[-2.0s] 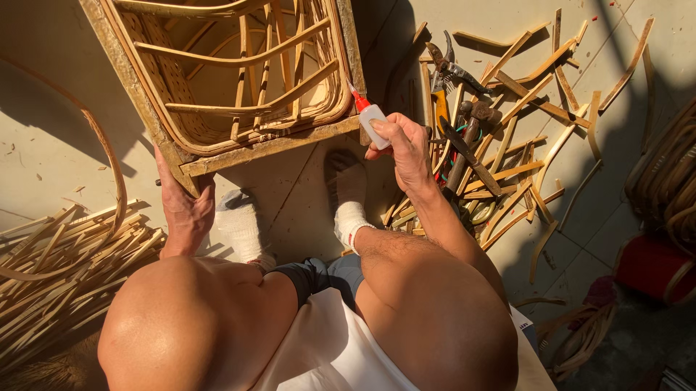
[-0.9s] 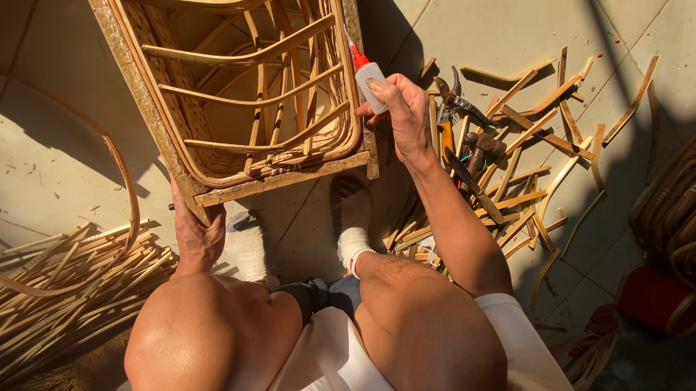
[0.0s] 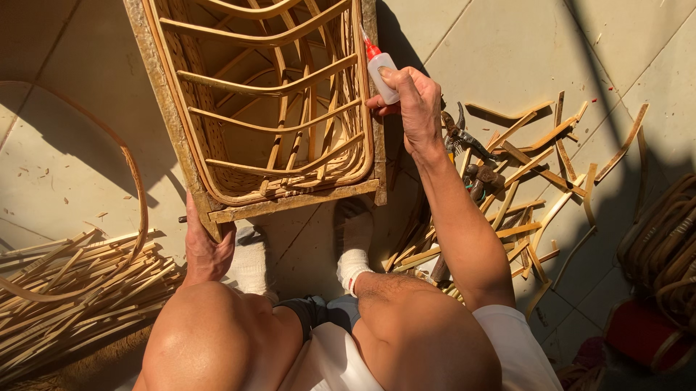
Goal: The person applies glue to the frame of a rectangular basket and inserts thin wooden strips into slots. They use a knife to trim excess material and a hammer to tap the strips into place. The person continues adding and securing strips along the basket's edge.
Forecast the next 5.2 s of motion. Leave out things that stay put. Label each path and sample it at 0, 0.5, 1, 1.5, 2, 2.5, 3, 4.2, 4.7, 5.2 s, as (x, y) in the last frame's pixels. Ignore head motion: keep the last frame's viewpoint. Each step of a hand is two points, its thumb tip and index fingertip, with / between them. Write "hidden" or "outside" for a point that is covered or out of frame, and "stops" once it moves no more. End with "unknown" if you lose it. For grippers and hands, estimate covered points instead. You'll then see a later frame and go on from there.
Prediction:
white glue bottle with red cap: (383, 74) outside outside outside outside outside outside hidden hidden (129, 18)
rectangular rattan basket in wooden frame: (270, 96) (266, 82) (267, 72) (271, 79) (270, 71) (265, 68) (259, 67) (266, 76) (270, 66) (266, 70)
left hand: (231, 220)/(191, 183) (228, 218)/(195, 183) (232, 220)/(198, 178) (232, 229)/(190, 185) (239, 228)/(191, 185) (236, 232)/(189, 186) (238, 232)/(189, 187) (241, 231)/(192, 186) (244, 229)/(196, 184) (241, 223)/(191, 183)
right hand: (390, 71)/(384, 85) outside outside outside outside outside outside unknown

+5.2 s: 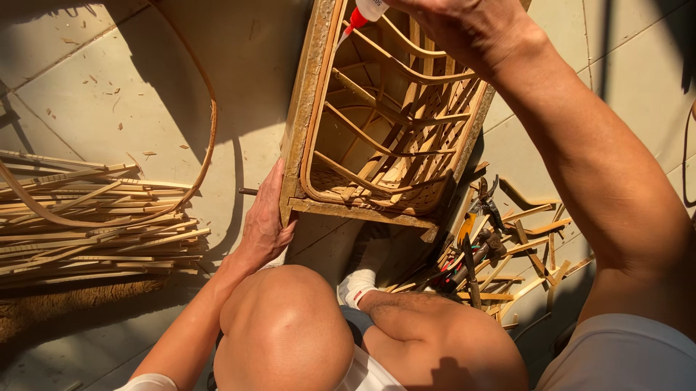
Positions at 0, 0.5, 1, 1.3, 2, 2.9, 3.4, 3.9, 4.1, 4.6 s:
white glue bottle with red cap: (368, 10) (347, 19) (329, 81) (332, 85) (505, 107) (543, 171) stops
rectangular rattan basket in wooden frame: (400, 98) (396, 104) (390, 117) (390, 122) (409, 118) (401, 84) (452, 116) (484, 109) (494, 106) (481, 131)
left hand: (292, 216)/(278, 161) (292, 217)/(277, 162) (293, 217)/(277, 163) (292, 217)/(277, 162) (303, 222)/(292, 151) (290, 151)/(292, 130) (350, 171)/(351, 158) outside (322, 95)/(326, 61) (341, 204)/(346, 164)
right hand: (378, 20)/(373, 20) (372, 27)/(363, 27) (337, 70)/(329, 63) (347, 75)/(336, 68) (498, 135)/(521, 111) (542, 181)/(563, 184) (436, 232)/(436, 213) (487, 220)/(478, 195) (554, 167)/(529, 148) (497, 200)/(471, 207)

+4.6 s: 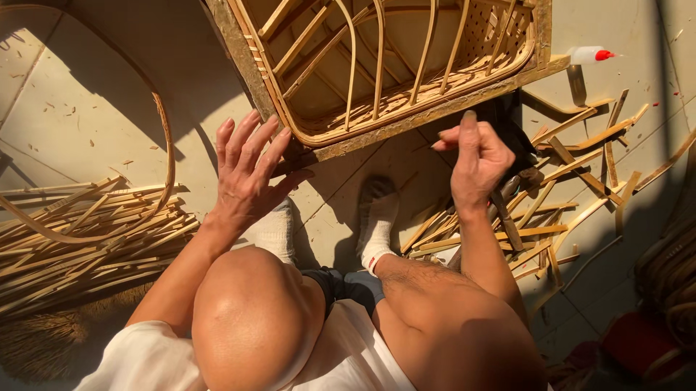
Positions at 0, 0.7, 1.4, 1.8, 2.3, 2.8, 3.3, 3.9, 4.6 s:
rectangular rattan basket in wooden frame: (391, 49) (346, 74) (367, 104) stops
bent rattan hoop: (163, 117) (163, 117) (133, 169) (356, 102) (276, 86) (250, 141) (278, 167) (290, 164) (279, 187)
knife with wooden handle: (506, 220) (506, 220) (506, 220) (506, 220) (479, 189) (494, 196) (384, 230) (399, 244) (417, 240)
left hand: (306, 170)/(286, 130) (326, 170)/(289, 127) (240, 181)/(242, 150) (305, 154)/(321, 134) (294, 142)/(296, 116) (276, 149)/(275, 134) (312, 180)/(319, 158) (325, 171)/(331, 153) (297, 201)/(315, 171)
right hand: (471, 121)/(450, 136) (439, 123)/(428, 142) (446, 202)/(438, 191) (471, 213)/(472, 204) (473, 199)/(489, 190) (488, 196)/(486, 193) (362, 171)/(343, 153) (368, 188)/(351, 168) (397, 184)/(379, 176)

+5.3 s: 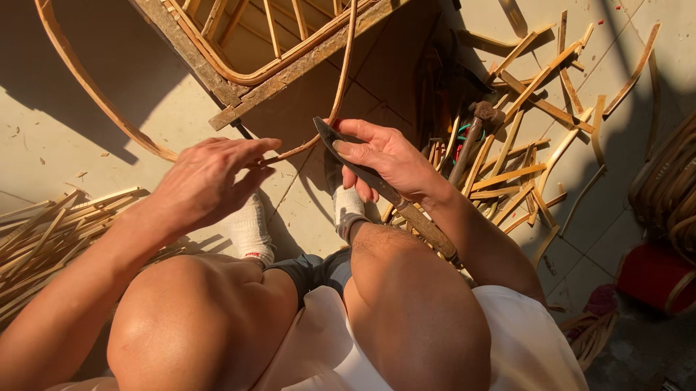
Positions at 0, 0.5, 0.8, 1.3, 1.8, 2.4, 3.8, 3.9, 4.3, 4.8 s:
bent rattan hoop: (228, 157) (156, 67) (128, 128) (221, 134) (204, 149) (205, 151) (237, 156) (237, 158) (195, 148) (15, 217)
knife with wooden handle: (386, 192) (398, 187) (366, 186) (344, 165) (348, 179) (352, 186) (369, 166) (368, 170) (437, 160) (449, 152)
left hand: (266, 174)/(273, 143) (209, 121)/(201, 101) (211, 119)/(208, 92) (236, 136)/(247, 121) (228, 149)/(239, 138) (267, 155)/(260, 137) (222, 167)/(235, 143) (227, 166)/(234, 142) (206, 149)/(201, 134) (59, 264)/(61, 262)
right hand: (341, 145)/(323, 128) (366, 151)/(347, 142) (331, 143)/(304, 133) (292, 112)/(285, 111) (293, 135)/(282, 113) (301, 154)/(287, 135) (328, 130)/(307, 119) (325, 135)/(306, 126) (419, 118)/(415, 124) (342, 100)/(336, 88)

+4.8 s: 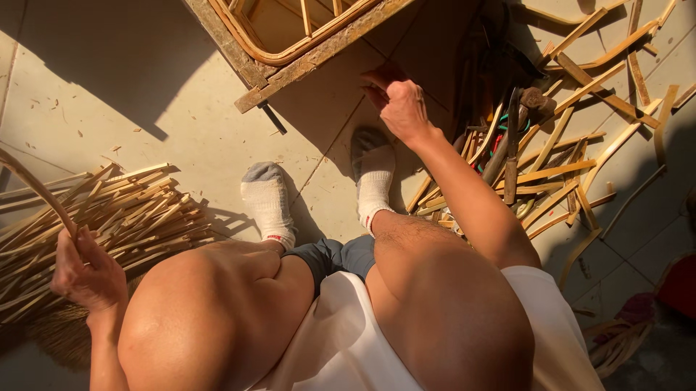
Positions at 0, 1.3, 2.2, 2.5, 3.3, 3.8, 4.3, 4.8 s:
rectangular rattan basket in wooden frame: (294, 24) outside outside outside outside stops
bent rattan hoop: (41, 190) (65, 196) stops
left hand: (82, 238)/(85, 236) (285, 103)/(259, 80) (273, 106)/(280, 56) (277, 110)/(276, 57) (279, 101)/(282, 47) (280, 98)/(283, 40) (268, 100)/(278, 47) (282, 99)/(287, 53)
right hand: (375, 89)/(370, 76) (306, 51)/(296, 45) (315, 50)/(302, 40) (324, 52)/(300, 36) (311, 37)/(305, 29) (308, 41)/(289, 33) (349, 15)/(347, 6) outside

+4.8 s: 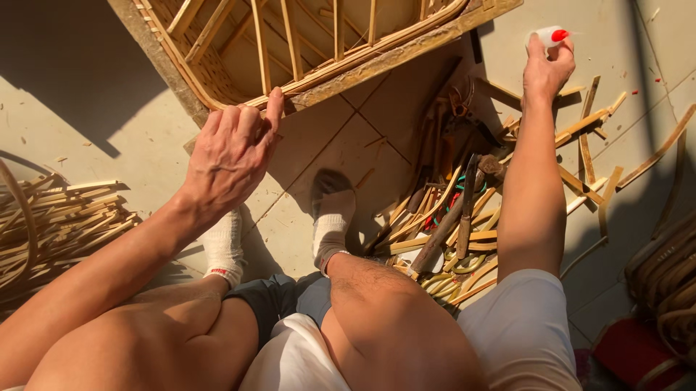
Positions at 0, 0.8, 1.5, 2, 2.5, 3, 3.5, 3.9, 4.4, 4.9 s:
white glue bottle with red cap: (548, 38) (350, 99) (375, 125) (336, 127) (336, 127) (336, 127) (361, 104) (329, 88) (326, 85) (312, 91)
left hand: (266, 133)/(276, 91) (257, 143)/(257, 91) (258, 147)/(256, 97) (257, 145)/(259, 96) (264, 142)/(267, 91) (264, 138)/(269, 92) (263, 135)/(268, 91) (261, 136)/(265, 92) (261, 137)/(267, 95) (257, 143)/(254, 102)
right hand: (534, 28)/(550, 29) (367, 110)/(350, 73) (386, 137)/(375, 106) (286, 89)/(277, 78) (273, 71)/(269, 60) (359, 143)/(375, 110) (375, 116)/(364, 80) (348, 95)/(332, 67) (358, 82)/(331, 66) (346, 90)/(314, 73)

